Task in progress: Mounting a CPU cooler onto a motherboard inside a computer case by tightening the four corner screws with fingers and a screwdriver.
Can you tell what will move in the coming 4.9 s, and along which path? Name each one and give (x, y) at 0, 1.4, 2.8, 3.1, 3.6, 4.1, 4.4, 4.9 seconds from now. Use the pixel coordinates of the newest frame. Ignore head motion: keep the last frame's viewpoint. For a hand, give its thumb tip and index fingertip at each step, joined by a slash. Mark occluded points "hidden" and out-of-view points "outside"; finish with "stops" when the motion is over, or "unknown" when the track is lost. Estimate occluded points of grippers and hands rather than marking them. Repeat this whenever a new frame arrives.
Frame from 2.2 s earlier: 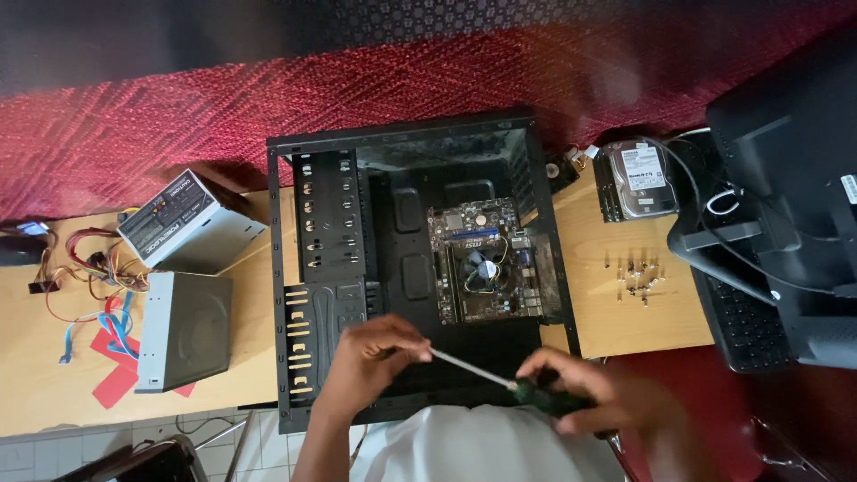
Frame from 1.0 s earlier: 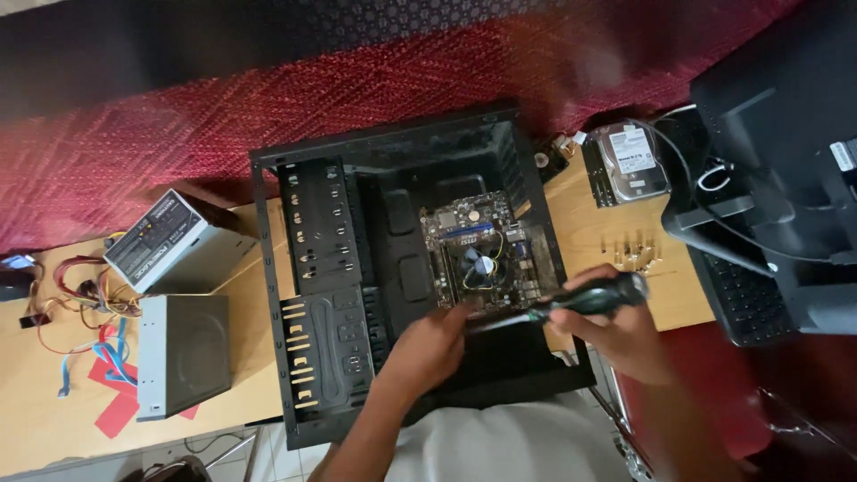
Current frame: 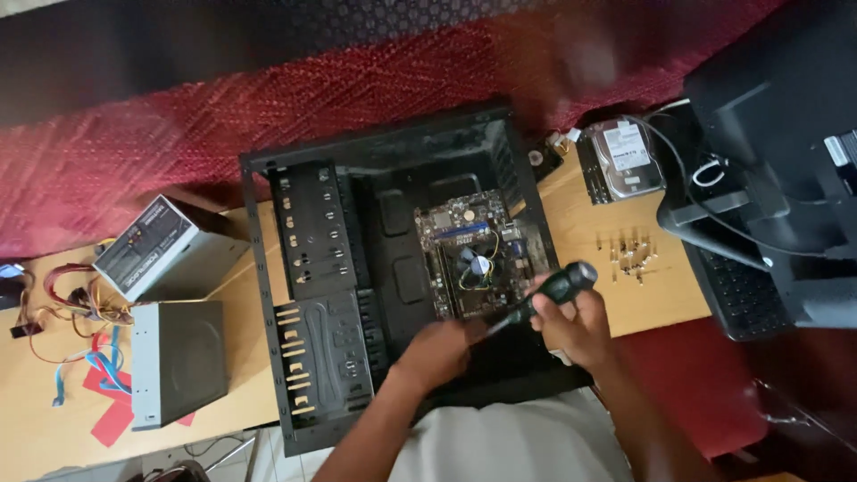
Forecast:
green and black handled screwdriver: (538, 300) (532, 178) (512, 211) (515, 228) (544, 202) (556, 186) (529, 192) (521, 198)
left hand: (470, 346)/(481, 333) (487, 197)/(492, 164) (493, 195)/(493, 197) (492, 194)/(491, 194) (489, 186)/(498, 169) (499, 191)/(507, 167) (495, 196)/(504, 175) (497, 200)/(508, 180)
right hand: (536, 301)/(534, 284) (523, 180)/(540, 156) (505, 213)/(512, 182) (505, 230)/(510, 195) (530, 205)/(543, 173) (531, 184)/(557, 155) (510, 192)/(525, 162) (504, 199)/(505, 170)

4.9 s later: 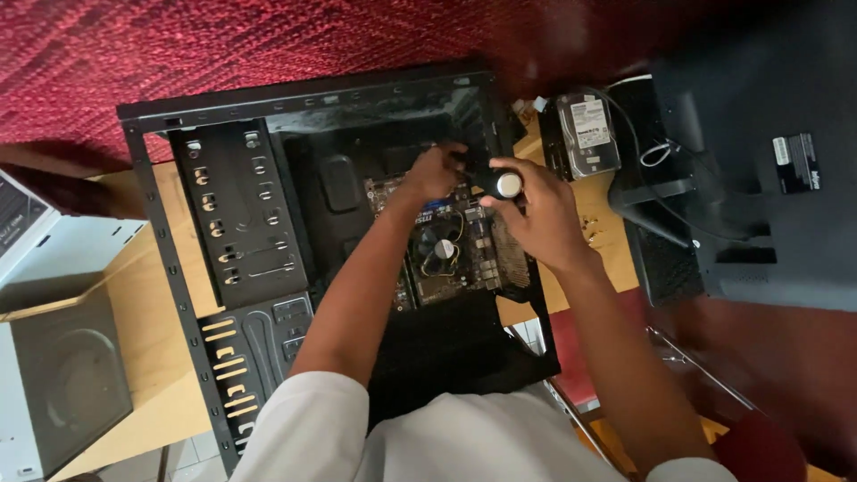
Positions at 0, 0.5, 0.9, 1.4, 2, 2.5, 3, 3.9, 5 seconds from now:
green and black handled screwdriver: (491, 181) (489, 179) (489, 206) (486, 246) (487, 232) (502, 151) (502, 150) (495, 149) (504, 151)
left hand: (457, 176)/(467, 153) (458, 169)/(464, 163) (461, 184)/(461, 179) (456, 183)/(456, 132) (453, 189)/(462, 137) (397, 146)/(408, 87) (260, 234)/(256, 209) (258, 229)/(256, 204) (288, 225)/(285, 194)
right hand: (488, 192)/(493, 159) (483, 190)/(485, 155) (496, 211)/(477, 183) (495, 241)/(473, 227) (494, 232)/(474, 209) (482, 162)/(502, 125) (498, 155)/(493, 119) (494, 144)/(480, 124) (476, 147)/(504, 131)

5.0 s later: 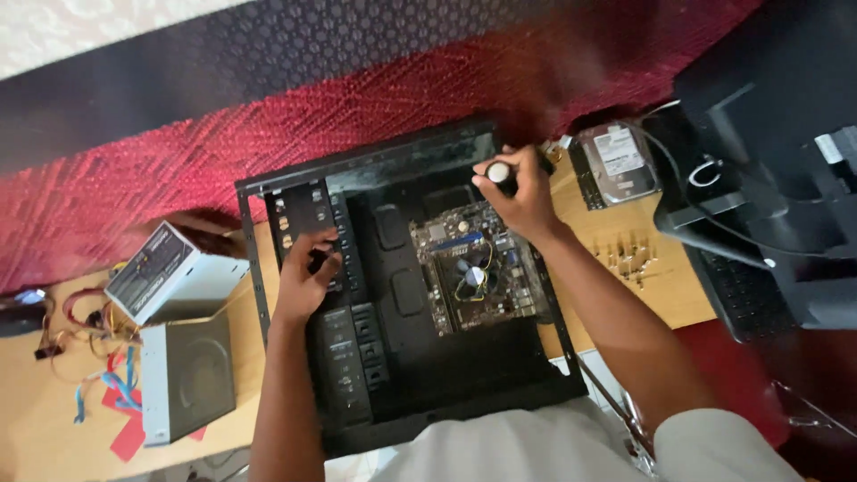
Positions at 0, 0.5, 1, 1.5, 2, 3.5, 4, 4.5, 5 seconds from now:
green and black handled screwdriver: (498, 178) (492, 173) (493, 173) (495, 169) (492, 174) (479, 175) (477, 170) (488, 187) (490, 194)
right hand: (473, 177)/(496, 163) (483, 171)/(480, 157) (501, 154)/(494, 127) (469, 166)/(488, 149) (494, 159)/(483, 149) (480, 194)/(485, 151) (472, 198)/(488, 135) (472, 193)/(490, 169) (495, 208)/(485, 197)

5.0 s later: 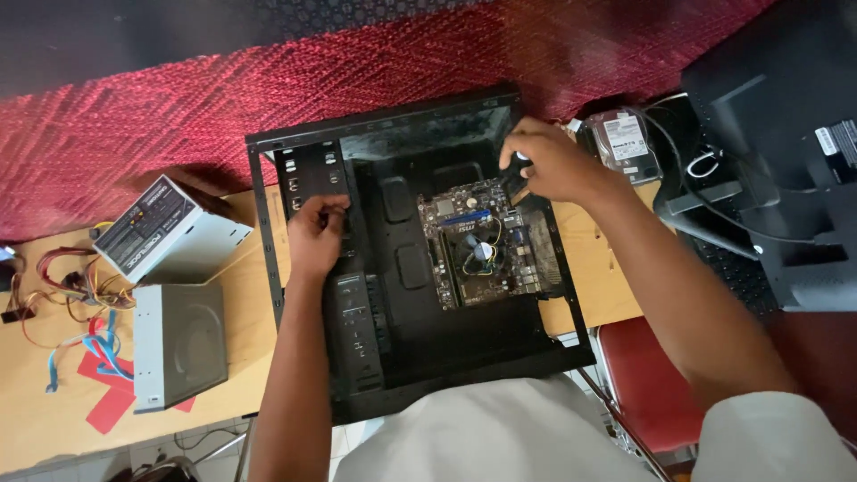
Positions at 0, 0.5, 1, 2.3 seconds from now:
green and black handled screwdriver: (516, 165) (530, 151) (537, 154) (531, 149)
left hand: (334, 214)/(346, 202) (515, 165)/(537, 149) (534, 162)/(544, 150) (532, 140)/(529, 124)
right hand: (518, 180)/(511, 167) (511, 167)/(521, 109) (512, 158)/(534, 121) (515, 155)/(521, 137)

